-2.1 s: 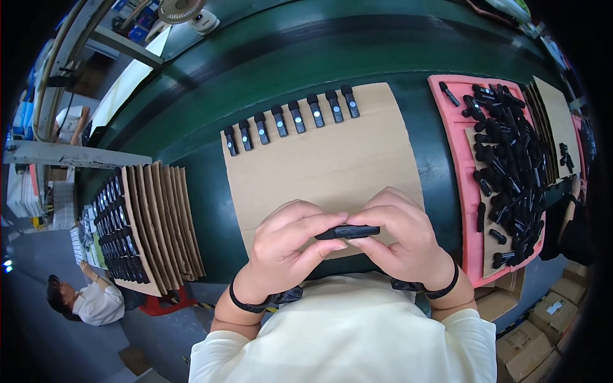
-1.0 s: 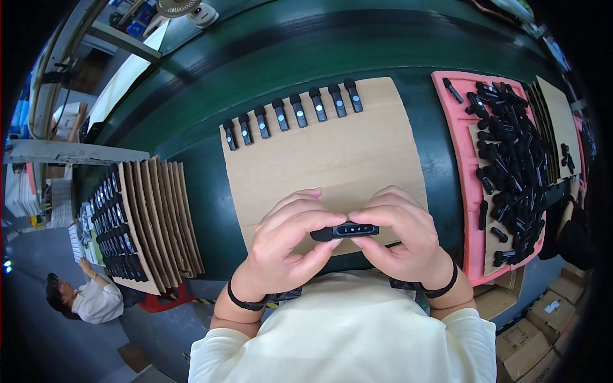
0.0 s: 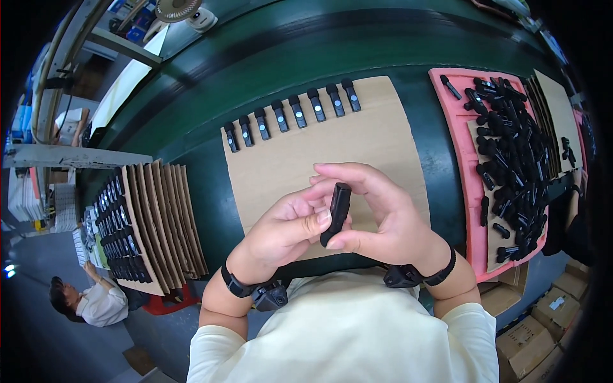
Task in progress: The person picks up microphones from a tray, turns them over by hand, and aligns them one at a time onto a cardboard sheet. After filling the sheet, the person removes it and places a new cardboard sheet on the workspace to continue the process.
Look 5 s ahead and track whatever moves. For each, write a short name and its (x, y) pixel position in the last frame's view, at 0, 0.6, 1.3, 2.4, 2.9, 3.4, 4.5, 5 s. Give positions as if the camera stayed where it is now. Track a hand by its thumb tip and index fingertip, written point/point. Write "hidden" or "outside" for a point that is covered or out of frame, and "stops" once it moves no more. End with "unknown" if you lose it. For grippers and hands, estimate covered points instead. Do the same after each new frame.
small black microphone: (336, 214) (344, 215) (385, 156) (371, 93) (375, 99) stops
small black microphone: (451, 87) (451, 87) (451, 87) (451, 87) (450, 90) (444, 115) (315, 286) (318, 281)
left hand: (324, 209)/(348, 205) (334, 221)/(352, 216) (258, 192)/(250, 170) (233, 189)/(223, 166) (217, 188)/(211, 175) (211, 212)/(206, 200) (326, 279)/(323, 264) (325, 276)/(325, 265)
right hand: (326, 244)/(319, 171) (357, 182)/(323, 181) (384, 170)/(384, 147) (384, 116)/(377, 104) (450, 94)/(453, 88) (447, 128)/(447, 113) (339, 277)/(333, 264) (342, 272)/(335, 264)

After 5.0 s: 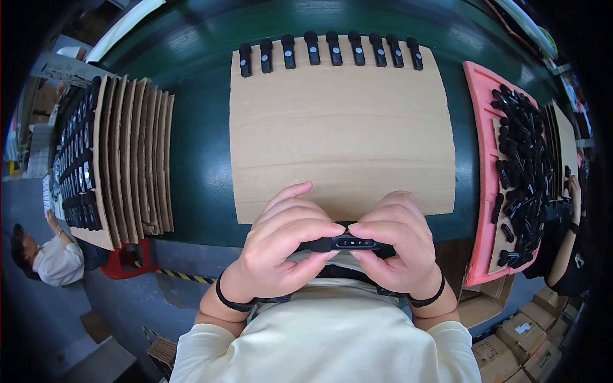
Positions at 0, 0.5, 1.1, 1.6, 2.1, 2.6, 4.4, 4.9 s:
small black microphone: (343, 243) (345, 247) (333, 244) (234, 167) (238, 110) (248, 115) (247, 104) (248, 103)
left hand: (330, 249)/(336, 230) (336, 245)/(342, 228) (324, 242)/(332, 230) (239, 176)/(236, 159) (233, 126)/(231, 112) (246, 139)/(244, 117) (247, 126)/(253, 104) (246, 126)/(250, 99)
right hand: (352, 247)/(354, 229) (354, 255)/(355, 238) (342, 257)/(334, 237) (368, 223)/(364, 204) (362, 215)/(365, 194) unknown

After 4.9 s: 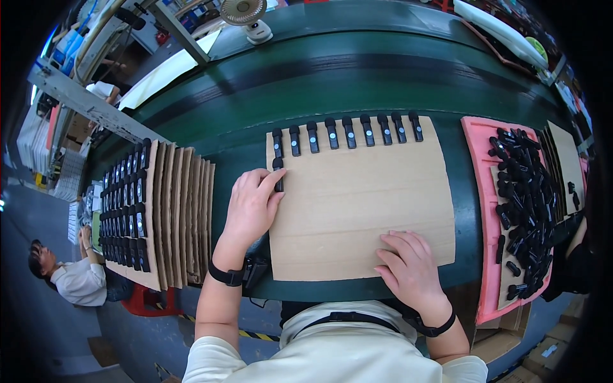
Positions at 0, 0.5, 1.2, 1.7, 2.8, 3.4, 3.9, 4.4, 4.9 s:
small black microphone: (500, 249) (500, 249) (502, 235) (431, 259) (348, 284) (351, 289) (335, 267) (299, 177) (302, 172)
left hand: (279, 195)/(282, 173) (272, 224)/(269, 196) (349, 254)/(350, 237) (364, 275)/(371, 253) (347, 292)/(343, 273) (353, 294)/(356, 277) (307, 267)/(302, 249) (262, 211)/(252, 184) (271, 220)/(262, 184)
right hand: (381, 269)/(384, 256) (395, 257)/(398, 243) (497, 247)/(505, 241) (438, 269)/(441, 252) (360, 291)/(361, 271) (367, 291)/(365, 279) (345, 273)/(332, 261) (302, 193)/(292, 182) (303, 192)/(293, 181)

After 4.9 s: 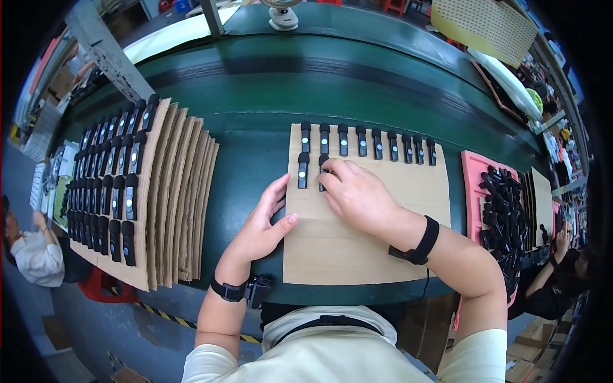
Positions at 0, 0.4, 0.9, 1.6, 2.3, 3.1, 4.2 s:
small black microphone: (324, 172) (312, 163) stops
small black microphone: (491, 276) (491, 276) (491, 276) (441, 272) (380, 287) (383, 288) (357, 231)
left hand: (297, 217)/(287, 176) (290, 202)/(280, 167) (290, 223)/(294, 199) (403, 281)/(407, 255) (384, 293)/(388, 275) (381, 292)/(391, 276) (314, 248)/(310, 231)
right hand: (332, 194)/(325, 180) (350, 212)/(345, 193) (477, 264)/(481, 257) (450, 278)/(458, 269) (391, 291)/(397, 273) (390, 290)/(403, 275) (370, 239)/(370, 221)

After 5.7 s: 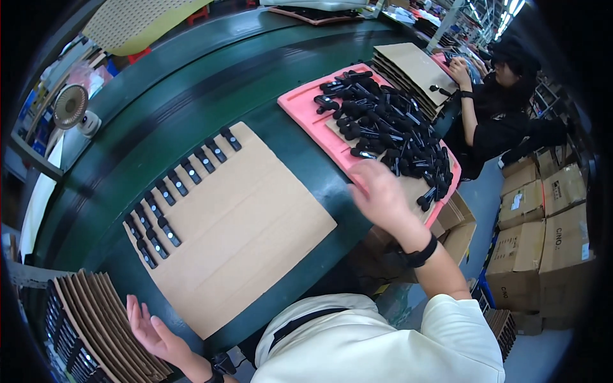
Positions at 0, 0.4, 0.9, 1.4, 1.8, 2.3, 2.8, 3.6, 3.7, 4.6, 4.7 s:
small black microphone: hidden (391, 163) (399, 163) (261, 299) (248, 325) (237, 328) (241, 330) (251, 335) (254, 335) (237, 330) (238, 331)
small black microphone: hidden hidden (411, 154) (257, 291) (257, 299) (291, 288) (284, 301) (245, 305) (255, 271) (282, 298) (282, 300)
left hand: (154, 315)/(135, 300) (169, 313)/(156, 298) (198, 304)/(190, 293) (264, 312)/(242, 301) (253, 327)/(234, 321) (233, 337)/(223, 327) (246, 339)/(232, 325) (264, 328)/(246, 321) (263, 331)/(246, 325) (243, 335)/(231, 321) (243, 336)/(233, 324)
right hand: (349, 190)/(350, 174) (391, 169)/(400, 154) (399, 165)/(403, 152) (273, 299)/(256, 277) (264, 313)/(244, 296) (288, 297)/(282, 280) (281, 317)/(275, 298) (247, 324)/(240, 294) (253, 294)/(250, 271) (285, 308)/(276, 292) (283, 310)/(273, 294)

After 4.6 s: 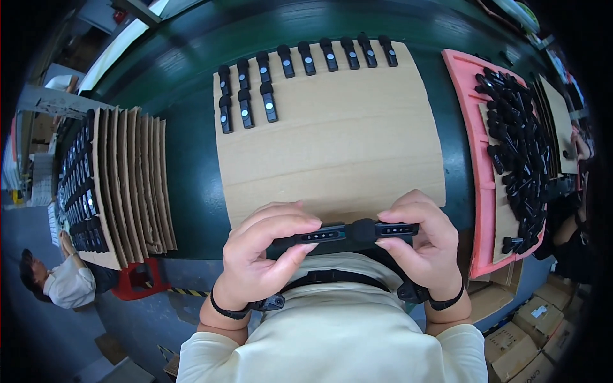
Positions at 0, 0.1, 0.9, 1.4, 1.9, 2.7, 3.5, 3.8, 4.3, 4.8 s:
small black microphone: (311, 237) (311, 238) (313, 247) (315, 245) (315, 246) (335, 248) (332, 247) (334, 241) (342, 245) (363, 286)
small black microphone: (383, 230) (381, 231) (383, 240) (388, 240) (386, 238) (376, 261) (374, 260) (374, 255) (390, 259) (403, 302)
left hand: (311, 245)/(315, 222) (310, 247)/(313, 227) (318, 255)/(314, 235) (326, 257)/(316, 234) (329, 261)/(316, 233) (311, 255)/(314, 230) (311, 255)/(315, 230) (310, 256)/(316, 225) (319, 251)/(325, 232) (326, 288)/(334, 267)
right hand: (376, 242)/(384, 219) (371, 243)/(379, 219) (370, 248)/(378, 230) (377, 251)/(382, 226) (377, 251)/(382, 226) (356, 261)/(361, 235) (354, 263)/(360, 238) (355, 258)/(362, 233) (362, 261)/(372, 241) (386, 299)/(396, 282)

